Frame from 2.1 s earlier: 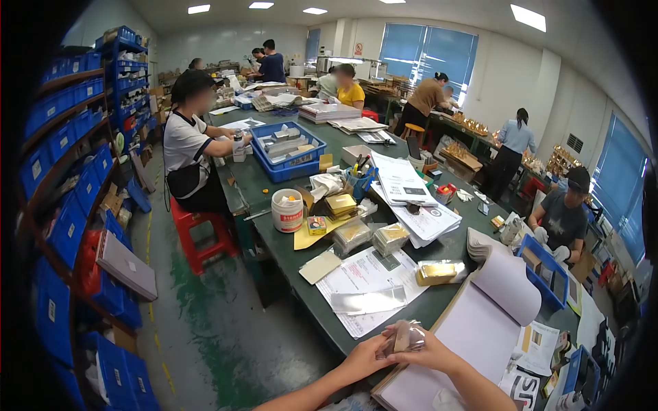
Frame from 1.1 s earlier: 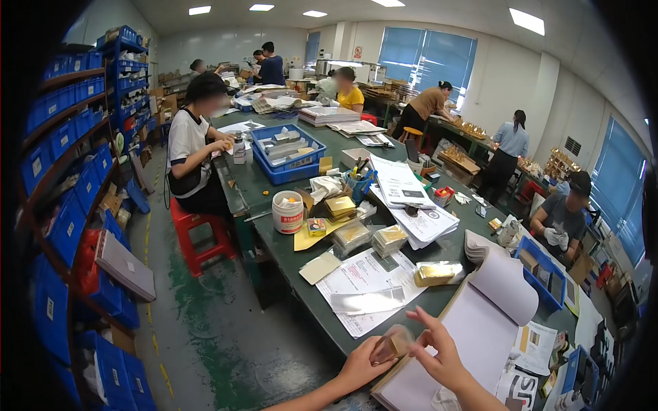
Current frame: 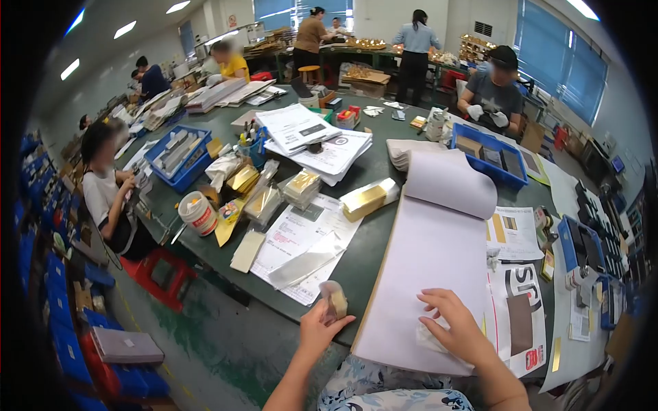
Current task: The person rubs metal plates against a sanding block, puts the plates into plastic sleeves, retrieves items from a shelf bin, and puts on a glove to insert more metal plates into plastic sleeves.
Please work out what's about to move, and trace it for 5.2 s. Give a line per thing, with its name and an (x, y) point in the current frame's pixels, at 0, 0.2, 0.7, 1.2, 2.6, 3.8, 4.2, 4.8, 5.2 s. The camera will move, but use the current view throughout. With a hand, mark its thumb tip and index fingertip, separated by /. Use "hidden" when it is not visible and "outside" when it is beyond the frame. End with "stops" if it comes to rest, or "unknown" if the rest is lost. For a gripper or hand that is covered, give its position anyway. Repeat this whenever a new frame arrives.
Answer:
bundle of sleeved gold plates: (333, 302) (349, 265) (377, 190) (373, 194) hidden (369, 198) stops
white wiping cloth: (428, 335) (430, 334) (433, 333) (433, 332) (540, 323) (468, 318) (497, 313) (458, 346) (482, 347)
large white paper sheet: (430, 277) (430, 277) (430, 277) (430, 277) (413, 245) (449, 185) stops
gold metal plate: hidden hidden hidden hidden (448, 352) (448, 352) (452, 352) (434, 331) (448, 346)
clear plastic sleeve: hidden hidden hidden hidden hidden (386, 328) (436, 345) (389, 320) (410, 326)
left hand: (350, 318)/(341, 300) (353, 290)/(338, 274) (368, 204)/(357, 189) (362, 209)/(351, 188) (397, 213)/(391, 210) (388, 338)/(389, 325) (428, 352)/(434, 335) (413, 326)/(412, 323) (431, 333)/(428, 335)
right hand: (422, 325)/(419, 301) (434, 331)/(434, 317) (439, 330)/(439, 317) (439, 329)/(438, 317) (541, 341)/(549, 334) (483, 335)/(488, 325) (508, 332)/(514, 323) (473, 357)/(476, 347) (485, 344)/(490, 330)

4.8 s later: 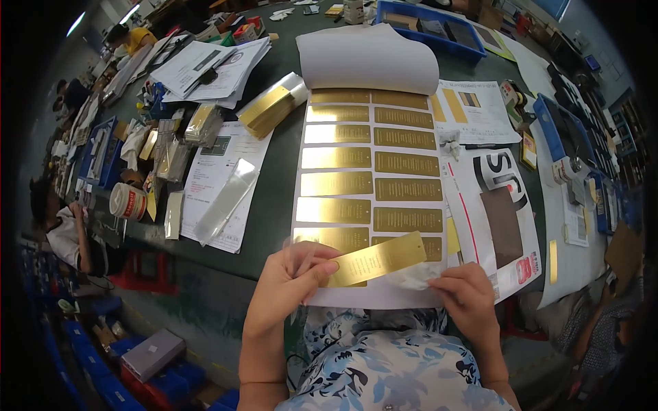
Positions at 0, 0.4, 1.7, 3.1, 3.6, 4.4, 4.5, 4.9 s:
white wiping cloth: (413, 277) (436, 281) stops
gold metal plate: (376, 260) (400, 278) (412, 272) hidden (498, 219) (514, 217) (514, 232) (483, 172)
clear plastic sleeve: (300, 262) (329, 265) (350, 269) (467, 298) (419, 314) stops
left hand: (334, 265)/(337, 258) (360, 272)/(362, 272) (375, 276)/(375, 260) (484, 301)/(479, 286) (460, 309)/(487, 293) stops
right hand: (437, 291)/(438, 281) (448, 278)/(450, 261) (436, 297)/(442, 259) (519, 281)/(526, 270) (515, 237)/(517, 235) (526, 237)/(529, 238) (526, 251)/(530, 252) (498, 191)/(501, 192)

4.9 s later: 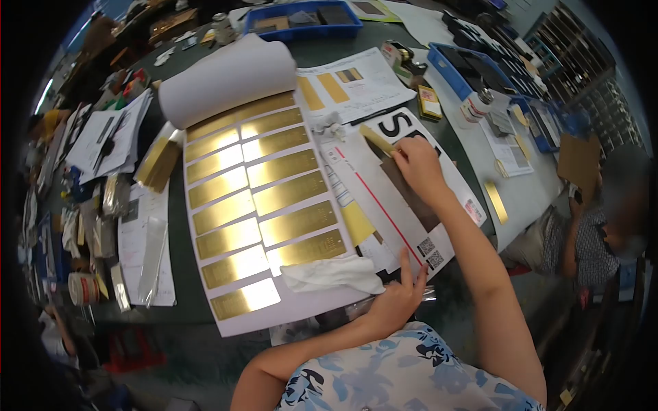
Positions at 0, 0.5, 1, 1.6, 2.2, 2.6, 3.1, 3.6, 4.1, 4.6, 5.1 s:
gold metal plate: (378, 142) (307, 257) (379, 278) (353, 292) (373, 270) (425, 278) (428, 262) (438, 187) (428, 200) (424, 208) (425, 221)
clear plastic sleeve: (362, 307) (308, 341) (297, 333) (281, 305) (304, 299) (332, 289) (349, 285) (365, 312) stops
left hand: (406, 288)/(421, 264) (339, 327)/(346, 302) (314, 317)/(314, 288) (312, 299)/(312, 291) (335, 292)/(330, 279) (369, 287)/(371, 289) (383, 285)/(385, 284) (405, 295)/(420, 270) stops
right hand: (396, 156)/(400, 155) (353, 271)/(337, 259) (420, 285)/(405, 273) (401, 288)/(389, 260) (391, 285)/(383, 253) (411, 318)/(407, 263) (421, 290)/(408, 271) (437, 191)/(435, 174) (432, 204)/(426, 185) (433, 207)/(425, 190) (433, 220)/(426, 203)

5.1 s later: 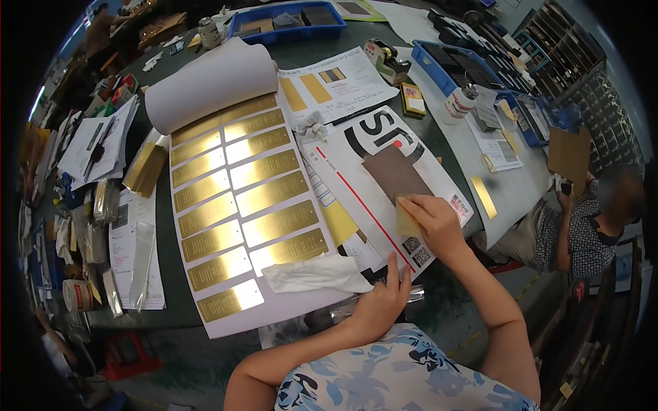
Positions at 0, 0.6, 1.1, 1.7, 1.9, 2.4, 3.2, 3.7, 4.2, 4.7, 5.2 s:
gold metal plate: (408, 218) (419, 191) (423, 186) (405, 192) (408, 187) (411, 181) (430, 215) (344, 273) (304, 251) (366, 238) (428, 201)
clear plastic sleeve: (350, 308) (349, 307) (349, 308) (350, 307) (349, 307) (351, 309) (359, 313) (271, 274) (230, 281) (284, 273) (342, 309)
left hand: (389, 292)/(404, 268) (390, 292)/(405, 268) (389, 292)/(404, 267) (389, 293)/(404, 267) (389, 293)/(404, 267) (390, 292)/(403, 268) (405, 304)/(420, 284) (302, 275)/(298, 259) (253, 271)/(259, 264) (317, 265)/(325, 255) (391, 296)/(399, 271)
right hand: (417, 217)/(409, 200) (418, 195)/(416, 183) (424, 198)/(421, 186) (429, 207)/(420, 190) (426, 207)/(419, 190) (427, 201)/(413, 179) (450, 235)/(438, 217) (369, 281)/(354, 279) (369, 222)/(333, 231) (387, 235)/(361, 236) (434, 213)/(431, 193)

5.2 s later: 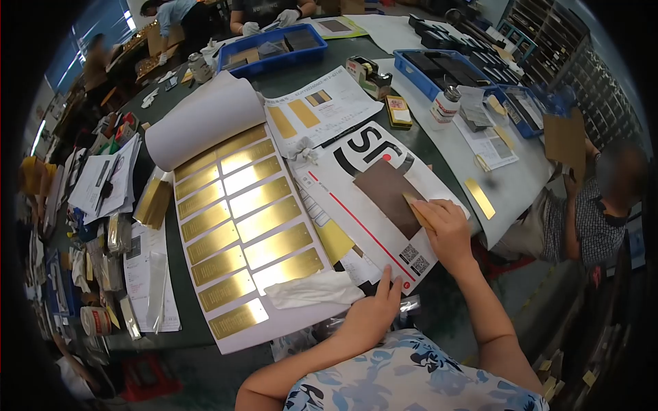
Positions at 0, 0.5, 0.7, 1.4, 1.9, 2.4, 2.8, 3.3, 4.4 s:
gold metal plate: (417, 211) (403, 207) (412, 233) (365, 275) (368, 254) (422, 210) (407, 236) (428, 265) (255, 274)
clear plastic sleeve: (344, 322) (343, 323) (345, 322) (291, 285) (297, 292) (372, 297) (401, 309) (392, 307) (243, 331)
left hand: (391, 306)/(397, 281) (385, 302)/(394, 279) (389, 302)/(398, 278) (315, 276)/(323, 285) (329, 284)/(336, 291) (382, 297)/(384, 287) (388, 310)/(391, 286) (403, 317)/(402, 296) (243, 314)/(255, 315)
right hand: (425, 221)/(419, 202) (416, 218)/(406, 198) (421, 239)/(412, 222) (386, 269)/(370, 266) (376, 273)/(362, 271) (418, 224)/(415, 213) (418, 234)/(409, 221) (428, 260)/(419, 244) (333, 252)/(326, 226)

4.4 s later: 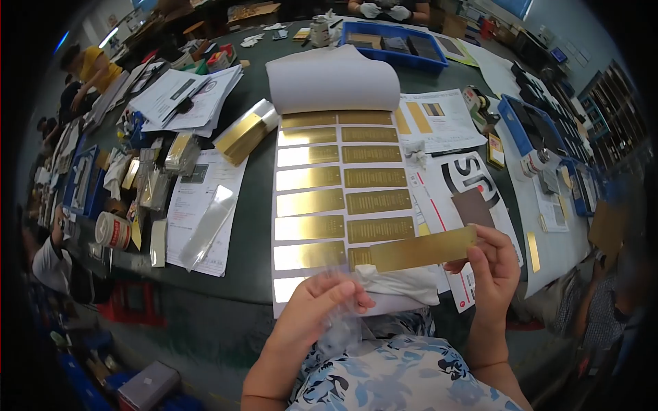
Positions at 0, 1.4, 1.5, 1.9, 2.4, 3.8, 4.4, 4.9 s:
gold metal plate: (423, 250) (395, 277) (376, 286) (341, 305) (247, 262) stops
gold metal plate: (362, 258) (362, 258) (362, 258) (362, 258) (362, 258) (435, 264) (382, 278) (482, 213)
clear plastic sleeve: (337, 303) (349, 286) (344, 283) (349, 295) (246, 253) stops
clear plastic sleeve: hidden hidden hidden hidden (207, 228) (335, 280) (312, 283) (469, 324)
left hand: (350, 285)/(358, 290) (374, 296)/(372, 286) (371, 289)/(369, 284) (340, 301)/(330, 288) (236, 249)/(227, 241) (362, 283)/(351, 263) (342, 281)/(332, 263) (464, 322)/(478, 303)
right hand: (472, 251)/(471, 228) (422, 276)/(419, 238) (407, 286)/(400, 256) (374, 304)/(363, 281) (409, 271)/(409, 257) (372, 305)/(355, 278) (424, 292)/(423, 255) (492, 226)/(495, 223)

